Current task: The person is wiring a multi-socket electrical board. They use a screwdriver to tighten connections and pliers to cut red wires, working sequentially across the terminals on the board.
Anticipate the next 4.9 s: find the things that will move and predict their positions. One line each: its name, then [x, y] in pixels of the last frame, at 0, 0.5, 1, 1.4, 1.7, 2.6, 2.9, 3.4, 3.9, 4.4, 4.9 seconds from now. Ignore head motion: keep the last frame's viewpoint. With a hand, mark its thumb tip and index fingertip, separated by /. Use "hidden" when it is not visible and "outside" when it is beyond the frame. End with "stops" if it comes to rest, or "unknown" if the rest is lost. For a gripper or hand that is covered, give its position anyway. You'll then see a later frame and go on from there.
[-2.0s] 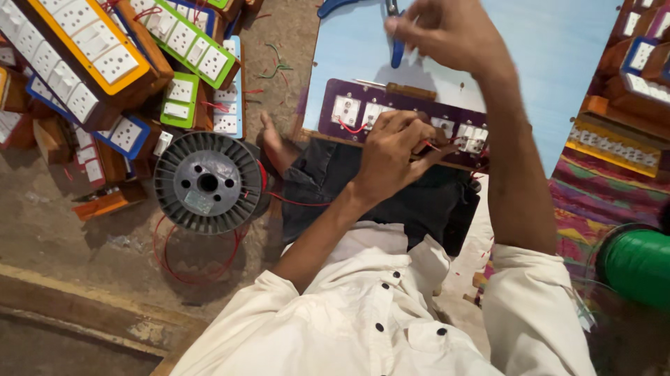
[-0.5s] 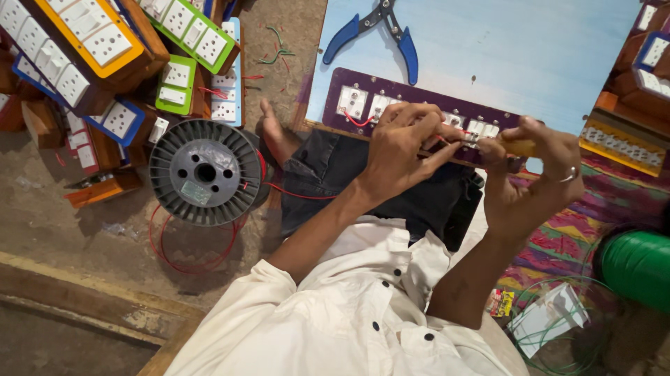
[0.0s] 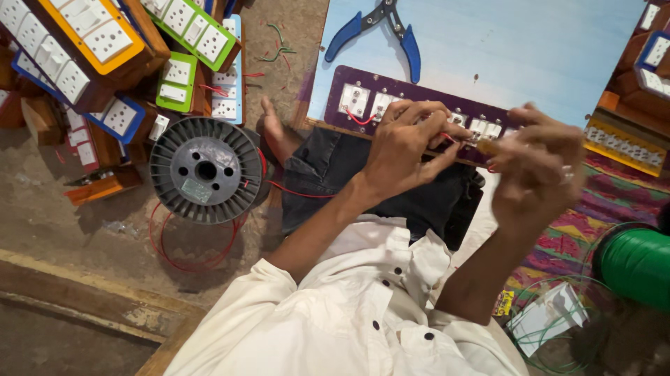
yellow-handled screwdriver: [490, 147] [513, 181] [495, 174] [492, 170] [495, 170] [492, 165] [490, 162] [484, 161] [487, 161] [493, 155] [512, 144]
red wire: [319, 196] [320, 196] [321, 193] [327, 196] [329, 195] [330, 191] [334, 183] [336, 169] [336, 168] [337, 162] [340, 151]
left hand: [457, 146]/[455, 130] [467, 148]/[448, 138] [419, 136]/[425, 139] [437, 144]/[437, 131] [440, 146]/[436, 134] [432, 151]/[446, 131] [430, 151]/[448, 126] [424, 155]/[444, 132] [430, 153]/[443, 139] [434, 149]/[450, 133] [462, 145]/[461, 134]
right hand: [491, 171]/[511, 147] [473, 156]/[488, 159] [466, 148]/[476, 144] [466, 142]/[478, 137] [465, 140]/[477, 133] [468, 137]/[476, 135] [470, 137]/[477, 133] [466, 138]/[472, 131] [468, 136]/[477, 127] [461, 146]/[487, 123] [533, 149]/[548, 142]

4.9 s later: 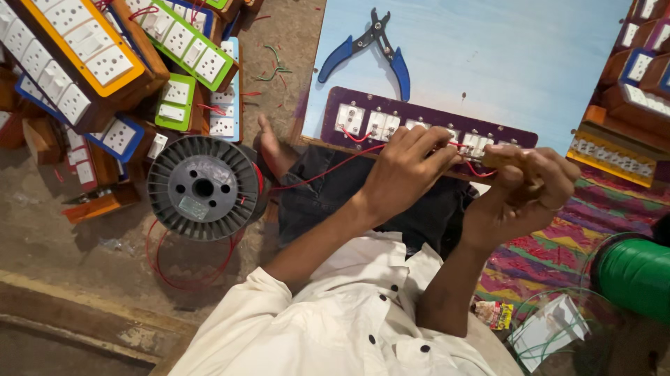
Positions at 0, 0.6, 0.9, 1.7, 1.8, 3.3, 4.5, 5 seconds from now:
blue-handled wire cutter pliers: [372, 45] [372, 45] [372, 45] [372, 45] [372, 45] [399, 17] outside [427, 197]
yellow-handled screwdriver: [496, 161] [489, 160] [485, 163] [480, 162] [477, 164] [419, 111] stops
red wire: [335, 167] [336, 171] [336, 171] [335, 171] [335, 171] [333, 182] [340, 180] [308, 179]
left hand: [451, 161]/[449, 151] [443, 164]/[455, 149] [428, 168]/[454, 149] [429, 165]/[448, 150] [428, 165]/[449, 150] [433, 176]/[450, 165] [428, 185]/[451, 163] [397, 159]/[398, 144]
right hand: [516, 165]/[530, 159] [510, 166]/[508, 151] [500, 163]/[501, 147] [487, 164]/[501, 145] [484, 163]/[504, 145] [408, 20]/outside outside/[449, 16] [416, 207]/[410, 198]

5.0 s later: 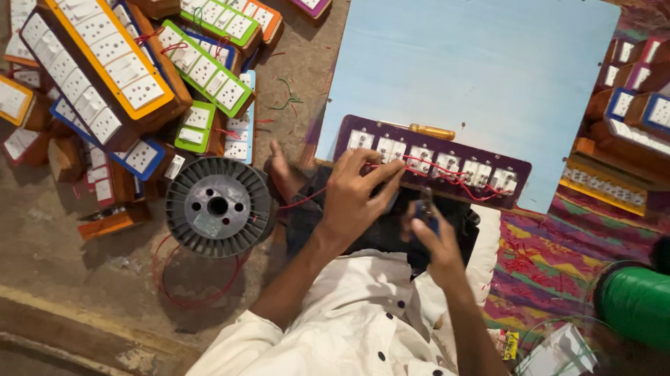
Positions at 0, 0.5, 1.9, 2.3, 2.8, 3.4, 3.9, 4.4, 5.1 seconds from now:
blue-handled wire cutter pliers: [426, 212] [410, 212] [459, 200] [469, 203] [533, 196] [455, 70] stops
yellow-handled screwdriver: [426, 131] [426, 131] [426, 131] [426, 131] [426, 131] [414, 126] [448, 163] [431, 175] [499, 182]
red wire: [314, 194] [314, 184] [328, 189] [336, 192] [344, 189] [318, 183] stops
left hand: [397, 176]/[398, 162] [407, 182]/[401, 170] [431, 180]/[428, 167] [448, 182]/[441, 168] [489, 200]/[450, 173] [417, 170]/[405, 164] [419, 175]/[409, 160] [415, 174]/[405, 167] [422, 167]/[400, 169]
right hand: [416, 223]/[410, 214] [393, 216]/[399, 204] [444, 211]/[473, 186] [455, 218]/[479, 193] [497, 215]/[500, 205] [424, 124]/[422, 119] [473, 159]/[481, 149] [438, 181]/[442, 181] [522, 165]/[547, 149]

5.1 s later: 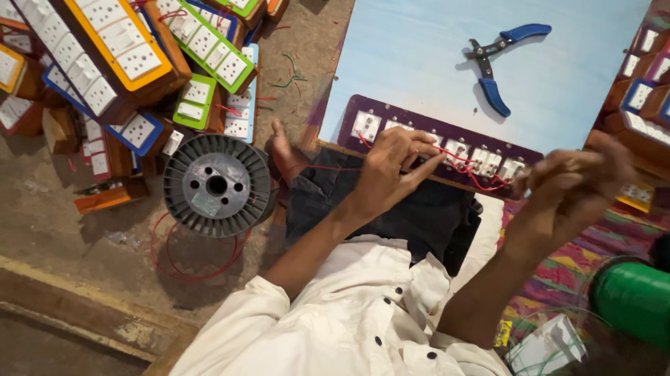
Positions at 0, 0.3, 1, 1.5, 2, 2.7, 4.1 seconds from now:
yellow-handled screwdriver: [532, 180] [481, 191] [460, 199] [466, 185] [469, 185] [465, 184] [470, 161]
red wire: [335, 168] [337, 168] [338, 166] [334, 180] [336, 184] [340, 177] [337, 163]
left hand: [442, 158]/[418, 158] [442, 165]/[423, 151] [408, 154]/[419, 150] [418, 164]/[422, 150] [418, 168]/[421, 153] [413, 170]/[433, 148] [439, 163]/[438, 150]
right hand: [555, 163]/[585, 147] [449, 167]/[459, 164] [439, 167]/[446, 162] [440, 158]/[449, 153] [442, 156]/[452, 151] [444, 154]/[453, 150] [485, 166]/[487, 153]

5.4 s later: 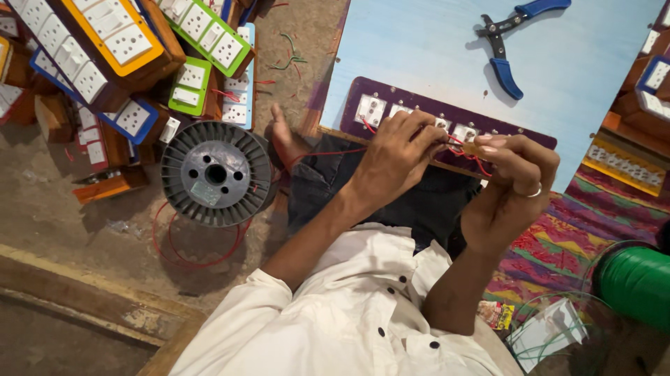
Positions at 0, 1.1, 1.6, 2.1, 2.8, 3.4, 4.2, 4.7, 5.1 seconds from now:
blue-handled wire cutter pliers: [504, 33] [504, 33] [504, 33] [504, 33] [403, 183] [386, 164] [406, 191] [450, 175] [477, 185]
yellow-handled screwdriver: [476, 149] [480, 152] [499, 141] [449, 96] stops
red wire: [337, 153] [346, 149] [330, 154] [420, 154] [399, 132] [391, 131] [402, 144] [425, 141] [335, 170]
left hand: [441, 149]/[439, 135] [464, 155]/[466, 132] [445, 138]/[448, 122] [408, 169]/[406, 158] [374, 131]/[370, 122] [374, 139]/[369, 137] [399, 181]/[363, 183] [413, 148]/[394, 154] [453, 156]/[422, 144]
right hand: [504, 163]/[490, 148] [493, 155]/[489, 129] [510, 128]/[547, 128] [482, 78]/[516, 14] [423, 183]/[391, 182] [377, 170]/[375, 159] [393, 203]/[392, 187] [430, 177]/[459, 165] [461, 184]/[481, 163]

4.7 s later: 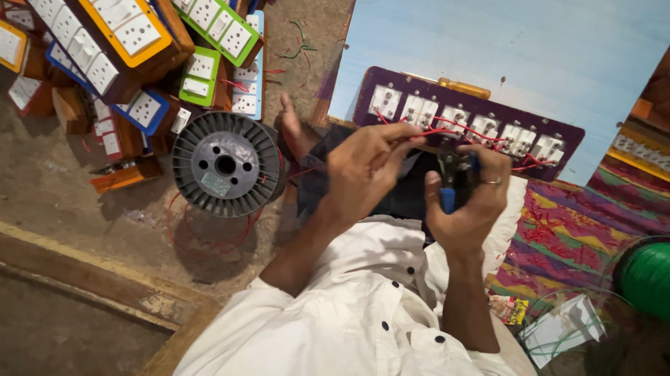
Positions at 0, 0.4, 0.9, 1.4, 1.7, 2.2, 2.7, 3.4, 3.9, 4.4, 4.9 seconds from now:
blue-handled wire cutter pliers: [451, 169] [480, 179] [475, 175] [525, 96] [522, 8] stops
yellow-handled screwdriver: [457, 87] [457, 87] [457, 87] [457, 87] [447, 85] [442, 83] [419, 93] [463, 86] [453, 154] [426, 157] [420, 148]
red wire: [427, 134] [335, 165] [343, 156] [406, 142] [423, 140] [429, 137] [428, 140] [427, 141] [395, 142] [379, 119] [382, 121]
left hand: [415, 141]/[395, 148] [457, 149]/[425, 137] [465, 160]/[430, 146] [404, 122]/[377, 113] [397, 115]/[381, 105] [401, 116]/[381, 102] [393, 111]/[373, 110] [394, 114]/[378, 97] [388, 111]/[370, 111] [362, 121]/[364, 106] [371, 127]/[369, 120]
right hand: [434, 171]/[463, 158] [466, 177]/[487, 156] [468, 183]/[469, 168] [483, 108]/[541, 74] [470, 84]/[469, 78] [446, 81]/[463, 56] [417, 93]/[422, 78] [500, 108]/[483, 70] [411, 141]/[426, 137] [398, 128]/[407, 119] [397, 116]/[405, 108]

